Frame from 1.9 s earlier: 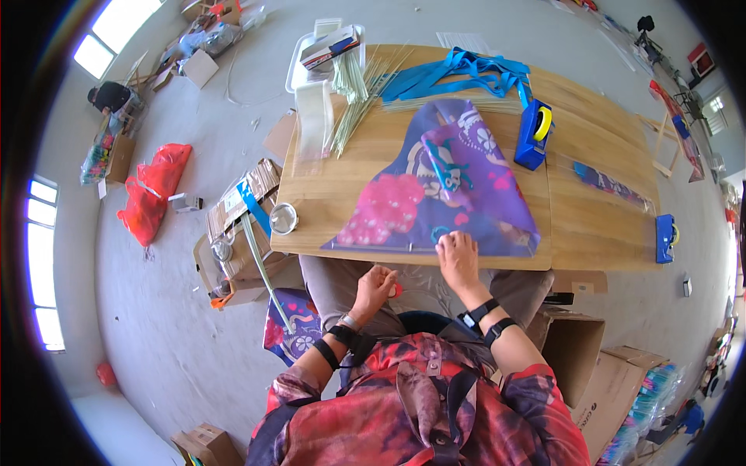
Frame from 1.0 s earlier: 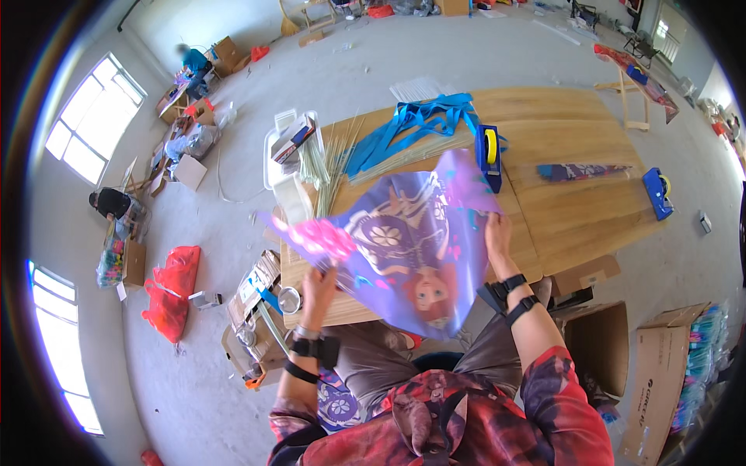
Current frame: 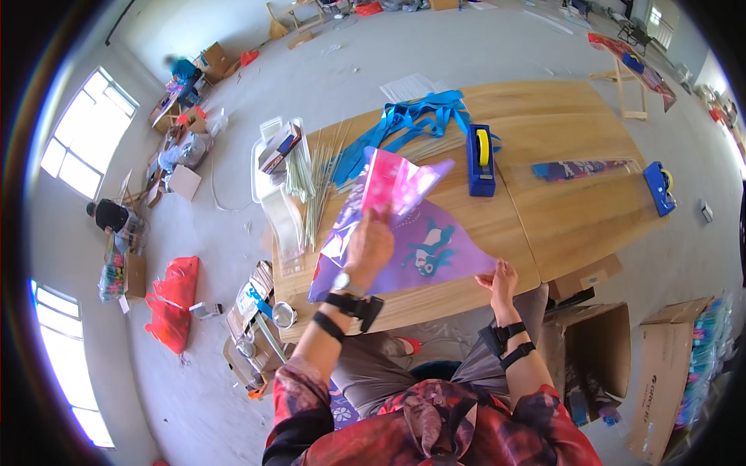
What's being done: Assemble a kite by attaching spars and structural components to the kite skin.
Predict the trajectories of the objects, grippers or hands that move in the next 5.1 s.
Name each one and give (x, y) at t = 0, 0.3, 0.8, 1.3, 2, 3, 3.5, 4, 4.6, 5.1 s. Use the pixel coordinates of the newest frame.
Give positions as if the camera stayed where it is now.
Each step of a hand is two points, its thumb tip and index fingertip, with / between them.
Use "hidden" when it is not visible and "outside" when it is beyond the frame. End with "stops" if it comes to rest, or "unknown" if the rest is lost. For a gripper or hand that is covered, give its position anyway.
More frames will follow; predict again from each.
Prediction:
purple printed kite skin: (394, 231) (398, 238) (405, 243) (414, 249) (414, 250) (406, 250) stops
thin pale kite spar: hidden hidden hidden hidden hidden (454, 308) (446, 316) (452, 286) stops
left hand: (387, 232)/(389, 210) (424, 263)/(420, 240) (388, 252)/(384, 228) (393, 262)/(371, 240) (325, 218)/(324, 218) (405, 329)/(405, 324) (440, 315)/(442, 312) (446, 288)/(447, 285) stops
right hand: (503, 258)/(495, 264) (511, 260)/(504, 263) (518, 260)/(512, 269) (524, 262)/(526, 261) (522, 268)/(534, 258) (514, 269)/(510, 268) (504, 277)/(495, 283) (525, 276)/(526, 265) (520, 279)/(518, 262) (514, 281)/(511, 263)

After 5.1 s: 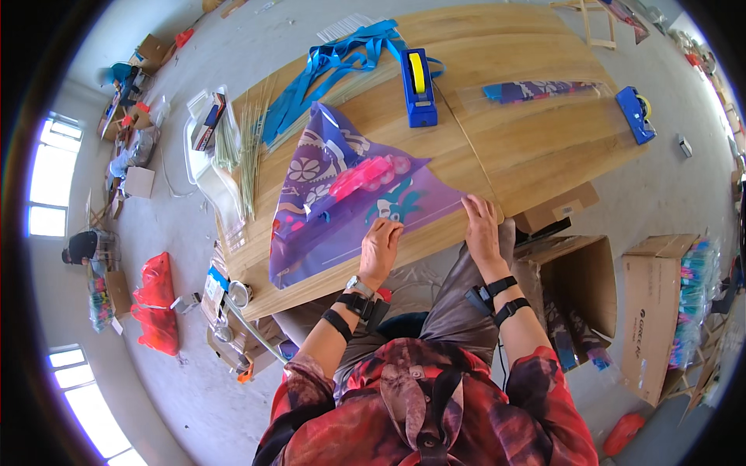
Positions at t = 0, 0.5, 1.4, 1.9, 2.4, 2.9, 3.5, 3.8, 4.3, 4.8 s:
thin pale kite spar: (399, 231) (403, 226) (396, 231) (378, 239) (375, 238) (375, 236) (376, 235) (377, 235) (375, 237) (396, 207)
left hand: (397, 230)/(399, 226) (394, 225)/(392, 215) (358, 250)/(353, 237) (333, 278)/(323, 260) (336, 278)/(326, 261) (337, 279)/(326, 261) (337, 280)/(328, 262) (337, 279)/(328, 261) (334, 281)/(324, 263) (365, 206)/(362, 188)
right hand: (472, 216)/(466, 197) (469, 216)/(464, 197) (471, 216)/(464, 197) (477, 216)/(468, 194) (480, 215)/(469, 192) (482, 213)/(473, 192) (481, 213)/(473, 194) (481, 212)/(473, 195) (481, 213)/(475, 195) (459, 129)/(460, 120)

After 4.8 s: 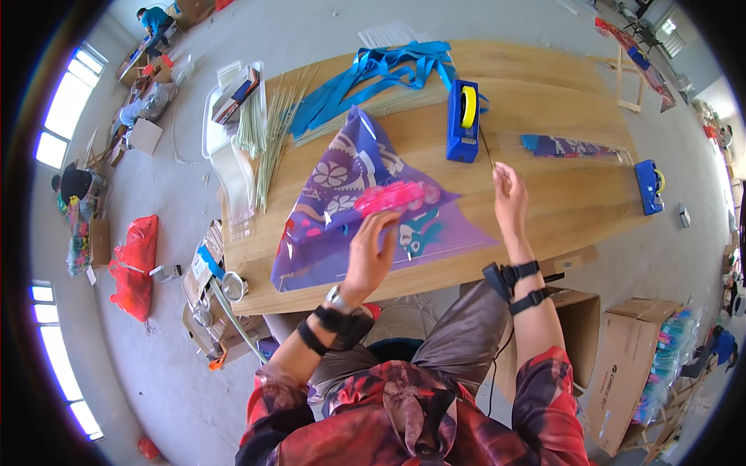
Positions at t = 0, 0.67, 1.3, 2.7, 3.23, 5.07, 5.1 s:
strip of clear tape: hidden (470, 145) (466, 233) (458, 239) (395, 273) (407, 264) (406, 264)
left hand: (393, 230)/(396, 212) (454, 149)/(459, 147) (448, 146)/(453, 146) (436, 149)/(435, 148) (300, 256)/(297, 259) (323, 279)/(322, 277) (323, 278)/(322, 277)
right hand: (497, 173)/(499, 165) (477, 134)/(474, 140) (467, 326)/(465, 327) (465, 329)/(464, 328) (480, 291)/(481, 286) (496, 241)/(498, 242) (496, 242)/(498, 242)

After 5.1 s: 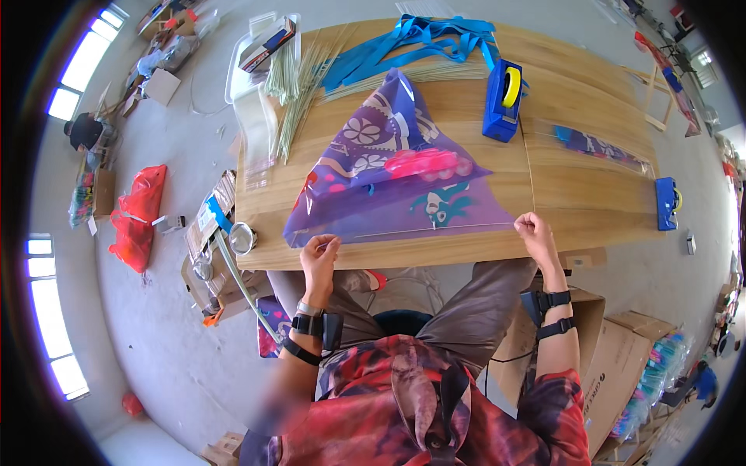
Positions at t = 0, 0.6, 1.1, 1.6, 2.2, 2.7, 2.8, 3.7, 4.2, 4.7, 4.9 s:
left hand: (336, 240)/(335, 238) (341, 241)/(331, 228) (339, 239)/(330, 232) (339, 238)/(329, 233) (341, 237)/(330, 232) (342, 236)/(330, 231) (342, 236)/(330, 230) (344, 236)/(331, 228) (344, 235)/(331, 227) (374, 254)/(368, 226) (390, 268)/(388, 234)
right hand: (515, 224)/(517, 225) (514, 221)/(523, 208) (514, 220)/(521, 211) stops

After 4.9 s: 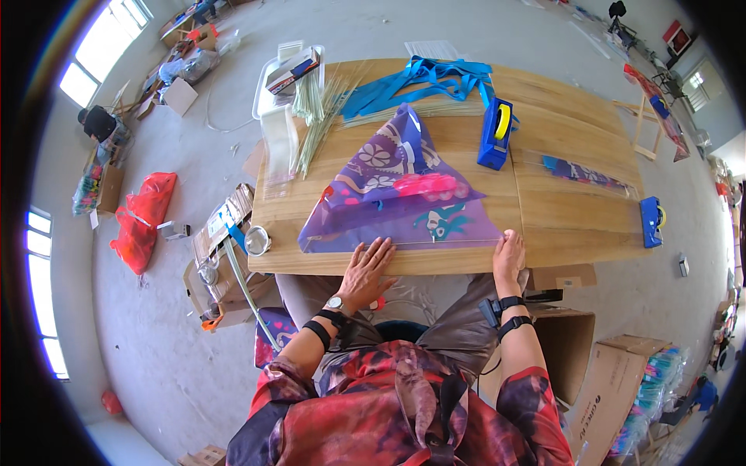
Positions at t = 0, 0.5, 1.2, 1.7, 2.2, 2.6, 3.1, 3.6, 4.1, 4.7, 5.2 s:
left hand: (393, 279)/(392, 247) (394, 280)/(393, 247) (418, 274)/(427, 244) (383, 277)/(392, 248) (351, 279)/(356, 251) (360, 276)/(358, 246) unknown
right hand: (502, 238)/(507, 233) (506, 238)/(510, 233) (443, 259)/(437, 246) (482, 257)/(474, 244) (507, 255)/(504, 242) (499, 257)/(502, 238) (506, 261)/(512, 240) (503, 255)/(505, 240) (503, 241)/(508, 239) stops

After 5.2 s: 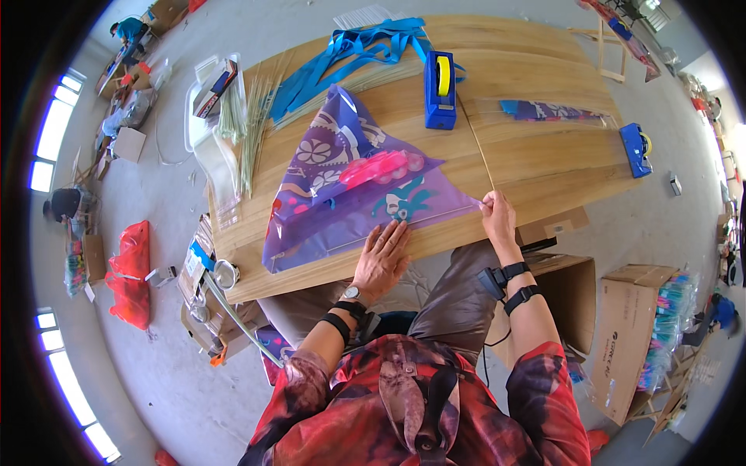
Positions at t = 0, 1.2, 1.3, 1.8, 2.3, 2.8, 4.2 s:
purple printed kite skin: (353, 192) (353, 194) (352, 196) (344, 202) (347, 206) (343, 204) (338, 191)
thin pale kite spar: (403, 228) (404, 230) (403, 232) (395, 242) (396, 258) (383, 256) hidden
strip of clear tape: (409, 231) (407, 232) (404, 235) (399, 244) (397, 260) (374, 261) hidden
left hand: (407, 258)/(408, 230) (402, 259)/(405, 234) (399, 261)/(402, 236) (403, 262)/(405, 244) (410, 265)/(417, 248) (443, 253)/(445, 245) (456, 251)/(463, 250)
right hand: (483, 207)/(487, 200) (487, 219)/(493, 209) (486, 216)/(493, 207) (470, 226)/(475, 220) (464, 253)/(467, 252) (456, 250)/(451, 253) (450, 245)/(439, 250)

